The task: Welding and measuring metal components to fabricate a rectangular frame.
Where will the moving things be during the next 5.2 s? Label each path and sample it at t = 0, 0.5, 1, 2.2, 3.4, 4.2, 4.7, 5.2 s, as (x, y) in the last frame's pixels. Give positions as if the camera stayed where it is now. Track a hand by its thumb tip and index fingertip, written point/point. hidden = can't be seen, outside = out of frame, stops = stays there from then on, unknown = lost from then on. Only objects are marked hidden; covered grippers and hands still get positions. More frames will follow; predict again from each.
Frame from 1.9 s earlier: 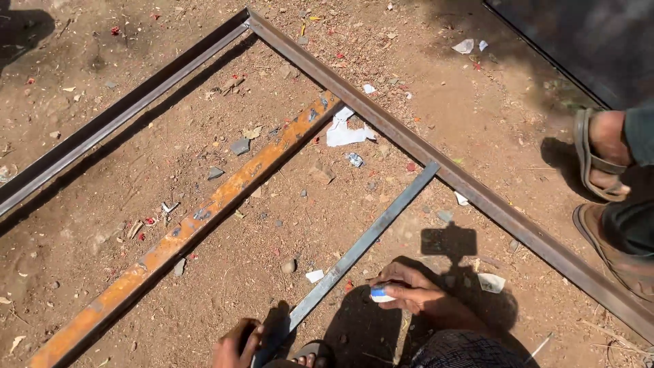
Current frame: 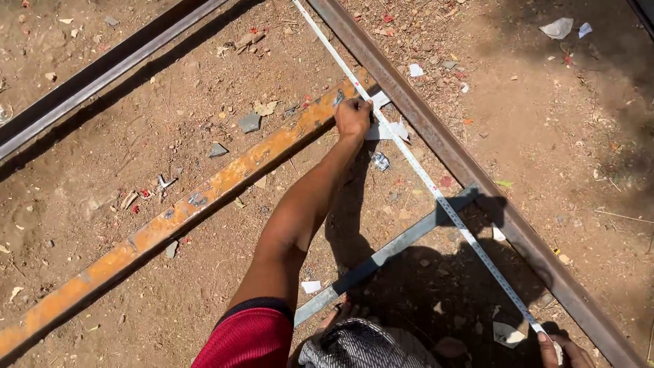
tape measure with white blade: (424, 176) (441, 185) (439, 173) (437, 169) (411, 149) stops
left hand: (369, 102)/(367, 109) (366, 85)/(363, 89) (367, 85)/(363, 88) (365, 76)/(361, 78) (407, 254)/(397, 230) (406, 247)/(389, 227) stops
right hand: (543, 335)/(552, 339) (569, 350)/(579, 355) (560, 332)/(568, 336) (554, 322)/(560, 327) (556, 323)/(560, 317) (555, 319)/(561, 317) stops

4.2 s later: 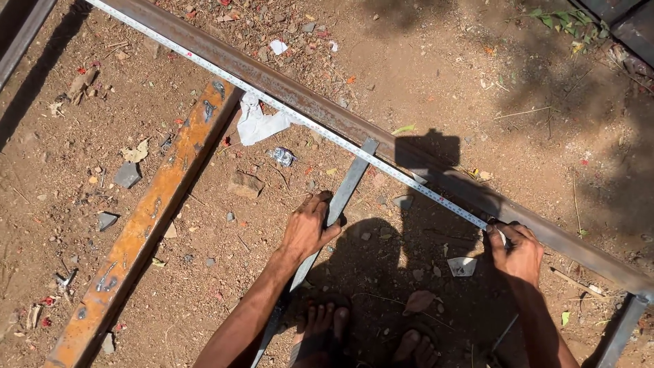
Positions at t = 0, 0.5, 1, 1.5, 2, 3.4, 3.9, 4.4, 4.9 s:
tape measure with white blade: (312, 126) (320, 130) (315, 127) (314, 126) (349, 196) (435, 190) (447, 197) (456, 196) (452, 192)
gray flat metal bar: (309, 259) (309, 260) (309, 258) (308, 263) (327, 235) stops
left hand: (341, 225)/(321, 211) (342, 228)/(322, 209) (342, 228)/(321, 209) (343, 227)/(321, 210) (296, 154)/(303, 157) (308, 129)/(298, 114) (319, 131)/(310, 118) (319, 126)/(310, 110) (321, 127)/(315, 109)
right hand: (493, 229)/(498, 225) (492, 230)/(497, 227) (489, 229)/(495, 225) (492, 229)/(497, 225) (466, 294)/(469, 290) (495, 225)/(491, 224) (494, 226)/(491, 226) (493, 223)/(488, 221) (430, 269)/(427, 269)

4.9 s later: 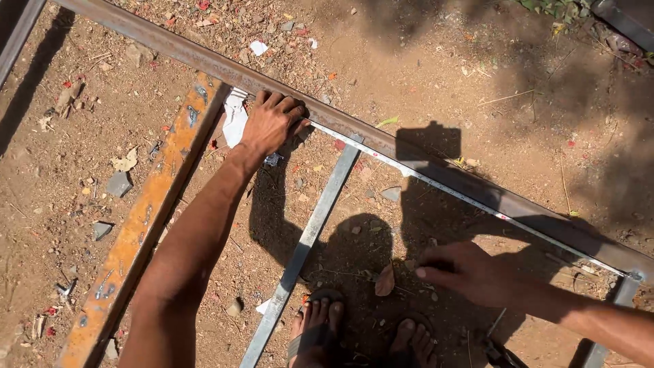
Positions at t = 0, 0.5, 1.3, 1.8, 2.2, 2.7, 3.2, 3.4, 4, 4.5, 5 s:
tape measure with white blade: (439, 187) (441, 190) (444, 192) (441, 192) (439, 190) (439, 190) (440, 190) (438, 189) (437, 188) (435, 193) (386, 155)
gray flat metal bar: (299, 256) (299, 257) (293, 246) stops
left hand: (306, 129)/(300, 112) (307, 122)/(300, 110) (305, 126)/(301, 114) (306, 127)/(301, 113) (305, 126)/(300, 114) (307, 126)/(300, 114) (307, 126)/(301, 113) (306, 126)/(300, 114) (306, 127)/(301, 112) (306, 128)/(300, 116) (329, 211)/(328, 204)
right hand: (417, 266)/(416, 266) (337, 188)/(339, 180) (328, 188)/(329, 179) (326, 189)/(326, 178) (325, 189)/(326, 178) (325, 187)/(325, 178) (324, 187)/(325, 177) (324, 188)/(326, 178) (327, 190)/(329, 181) (347, 178)/(344, 169) (332, 202)/(328, 196)

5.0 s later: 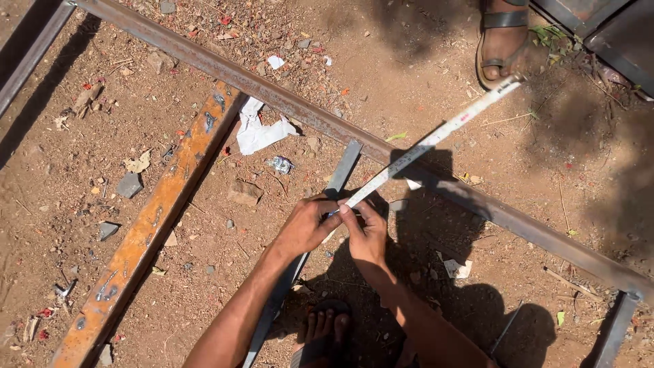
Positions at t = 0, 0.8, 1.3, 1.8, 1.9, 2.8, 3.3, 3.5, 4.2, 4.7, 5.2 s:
tape measure with white blade: (399, 166) (316, 163) (321, 156) (326, 152) (330, 157) (302, 140) (299, 139) (295, 139) stops
gray flat metal bar: (299, 258) (299, 258) (299, 258) (299, 258) (299, 258) (303, 252) (305, 244) stops
left hand: (342, 218)/(341, 211) (213, 114)/(215, 123) (206, 90)/(203, 99) (209, 82)/(205, 91) (208, 80)/(203, 91) (344, 197)/(327, 162) (345, 171)/(341, 157) (345, 165)/(344, 158) stops

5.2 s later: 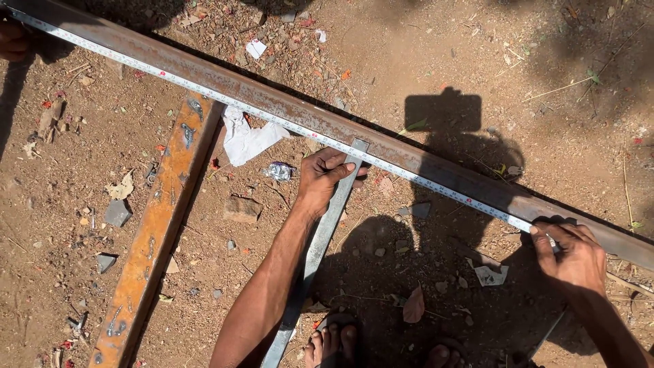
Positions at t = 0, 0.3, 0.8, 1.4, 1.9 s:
tape measure with white blade: (291, 127) (290, 126) (288, 125) (301, 193) hidden
gray flat metal bar: (315, 257) (315, 257) (314, 258) (328, 243) hidden
left hand: (352, 166)/(353, 159) (351, 166)/(353, 158) (350, 165)/(351, 160) (292, 183)/(297, 190) unknown
right hand: (534, 233)/(544, 228) (535, 233)/(545, 231) (535, 233)/(542, 227) (468, 296)/(463, 284) (465, 305)/(457, 309)

